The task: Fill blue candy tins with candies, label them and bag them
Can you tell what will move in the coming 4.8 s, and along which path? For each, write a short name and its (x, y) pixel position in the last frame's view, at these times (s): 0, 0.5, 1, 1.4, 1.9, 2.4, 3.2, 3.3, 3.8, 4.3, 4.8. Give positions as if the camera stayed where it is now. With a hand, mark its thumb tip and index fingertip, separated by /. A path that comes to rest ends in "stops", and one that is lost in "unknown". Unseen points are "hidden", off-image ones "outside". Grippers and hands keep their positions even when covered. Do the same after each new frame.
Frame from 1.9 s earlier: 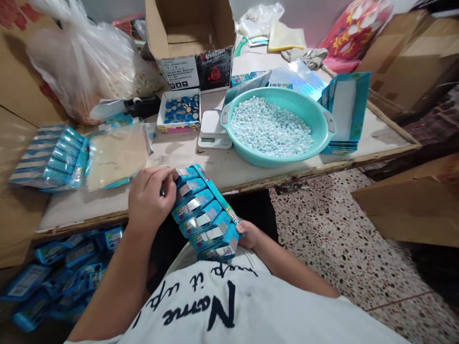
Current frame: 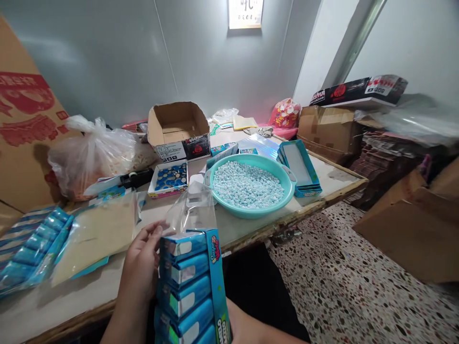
display tray of blue candy tins: (192, 294) (193, 302) (191, 319) (196, 315) (180, 328) (196, 331) (177, 315) (176, 304) (175, 293) (175, 286) (180, 272)
clear plastic sleeve bag: (189, 214) (189, 206) (186, 219) (199, 210) (164, 223) (171, 227) (169, 228) (172, 225) (170, 221) (164, 216) (164, 228)
left hand: (163, 224)/(162, 220) (164, 252)/(162, 247) (170, 251)/(171, 246) (182, 289)/(184, 285) (149, 284)/(162, 271) (151, 297)/(156, 268) (153, 257)/(150, 253) (155, 247)/(155, 245) (152, 269)/(152, 260) (160, 272)/(155, 268) outside/(167, 272)
right hand: outside/(193, 288) outside/(192, 294) outside/(189, 308) outside/(191, 312) outside (209, 297)/(201, 268) (196, 258)/(187, 241) (194, 249)/(186, 235) (198, 266)/(189, 244) (197, 293)/(187, 253) outside/(186, 252)

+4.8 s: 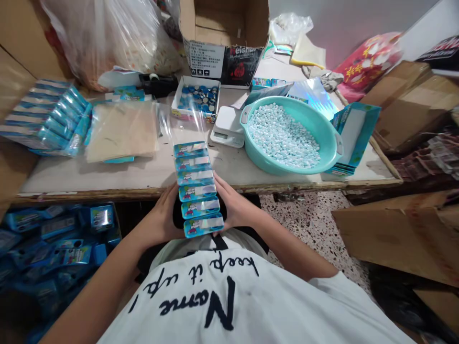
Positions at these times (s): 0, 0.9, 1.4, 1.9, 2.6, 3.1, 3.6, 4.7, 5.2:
display tray of blue candy tins: (198, 189) (193, 176) (195, 163) (193, 150) (192, 144) (191, 143) (190, 142) (199, 143) (200, 146)
clear plastic sleeve bag: (189, 148) (195, 156) (194, 152) (193, 148) (192, 145) (192, 146) (190, 145) (200, 146) (200, 148)
left hand: (190, 231)/(186, 186) (191, 217)/(182, 171) (195, 202)/(182, 169) unknown
right hand: (216, 242)/(209, 176) (203, 220)/(210, 166) (200, 205)/(211, 159) (203, 189)/(209, 157) (209, 180)/(209, 160) (196, 187)/(206, 154) (192, 178)/(202, 146) (221, 177)/(227, 155) unknown

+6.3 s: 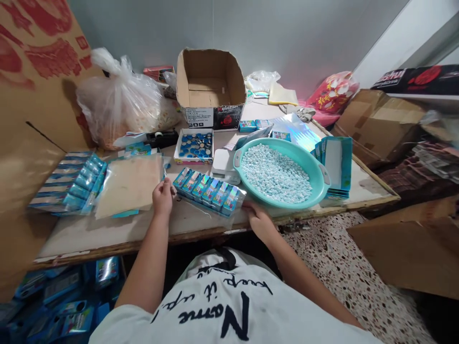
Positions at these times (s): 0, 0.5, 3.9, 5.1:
display tray of blue candy tins: (208, 192) (205, 193) (44, 168) (44, 168)
clear plastic sleeve bag: (208, 195) (207, 196) (44, 170) (44, 170)
left hand: (168, 178)/(169, 186) (188, 204)/(179, 201) unknown
right hand: (249, 211)/(241, 203) (216, 192)/(219, 185) (138, 182)/(151, 170) (154, 180)/(159, 179)

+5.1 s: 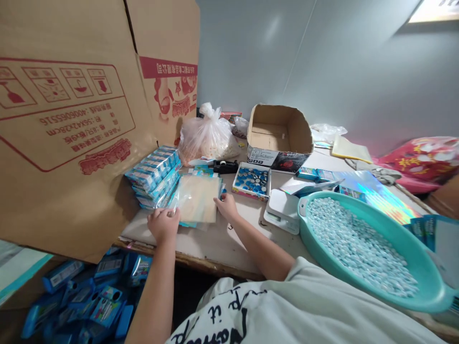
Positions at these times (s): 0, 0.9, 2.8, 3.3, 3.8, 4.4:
right hand: (216, 199)/(218, 199) (212, 200)/(219, 191) (204, 203)/(204, 197) (207, 204)/(206, 194) (207, 202)/(205, 195) (212, 197)/(214, 192)

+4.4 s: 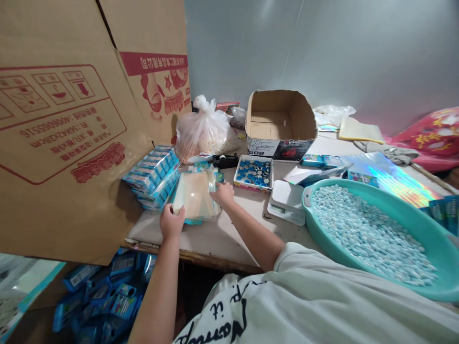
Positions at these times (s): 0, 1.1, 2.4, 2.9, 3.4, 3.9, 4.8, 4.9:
stack of yellowish clear plastic bags: (195, 195) (194, 192) (196, 195) (216, 186) (257, 172) (257, 168) (256, 172) (256, 172)
left hand: (183, 207)/(174, 205) (183, 207)/(176, 206) (181, 207)/(175, 200) (190, 190)/(183, 184) (243, 171)/(238, 169) (237, 161)/(230, 156) (213, 222)/(198, 200) (210, 219)/(197, 199)
right hand: (212, 193)/(214, 188) (206, 189)/(211, 183) (210, 199)/(208, 186) (230, 198)/(231, 188) (252, 182)/(256, 180) (251, 182)/(250, 179) (235, 242)/(225, 240) (234, 242)/(225, 241)

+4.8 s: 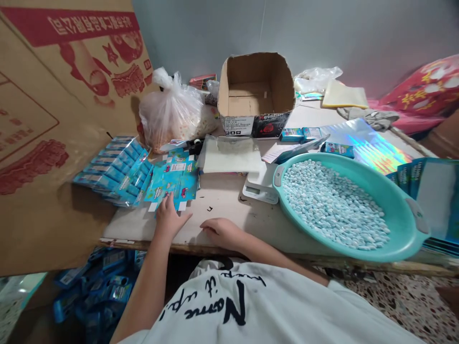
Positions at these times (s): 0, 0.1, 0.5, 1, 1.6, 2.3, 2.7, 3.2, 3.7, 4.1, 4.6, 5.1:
flat blue-and-white carton blank: (172, 184) (172, 180) (173, 182) (169, 187) (167, 191) (159, 216) (209, 227) (211, 235) (212, 233) (210, 240) (212, 247) (210, 247)
left hand: (190, 212)/(172, 192) (186, 209)/(170, 192) (190, 211)/(183, 199) (171, 213)/(176, 203) (169, 217)/(176, 209) (98, 235)/(101, 243) (170, 229)/(164, 231) (191, 229)/(185, 208) (205, 226)/(199, 196) (197, 225)/(199, 208) (209, 280)/(205, 238) (209, 268)/(206, 242)
right hand: (208, 230)/(199, 229) (207, 230)/(199, 230) (206, 228)/(199, 227) (206, 230)/(200, 230) (207, 229)/(200, 230) (229, 197)/(226, 185) (245, 199)/(246, 199) (229, 212)/(227, 194) (219, 222)/(208, 196) (219, 223)/(213, 211) (219, 275)/(216, 233) (226, 262)/(219, 254)

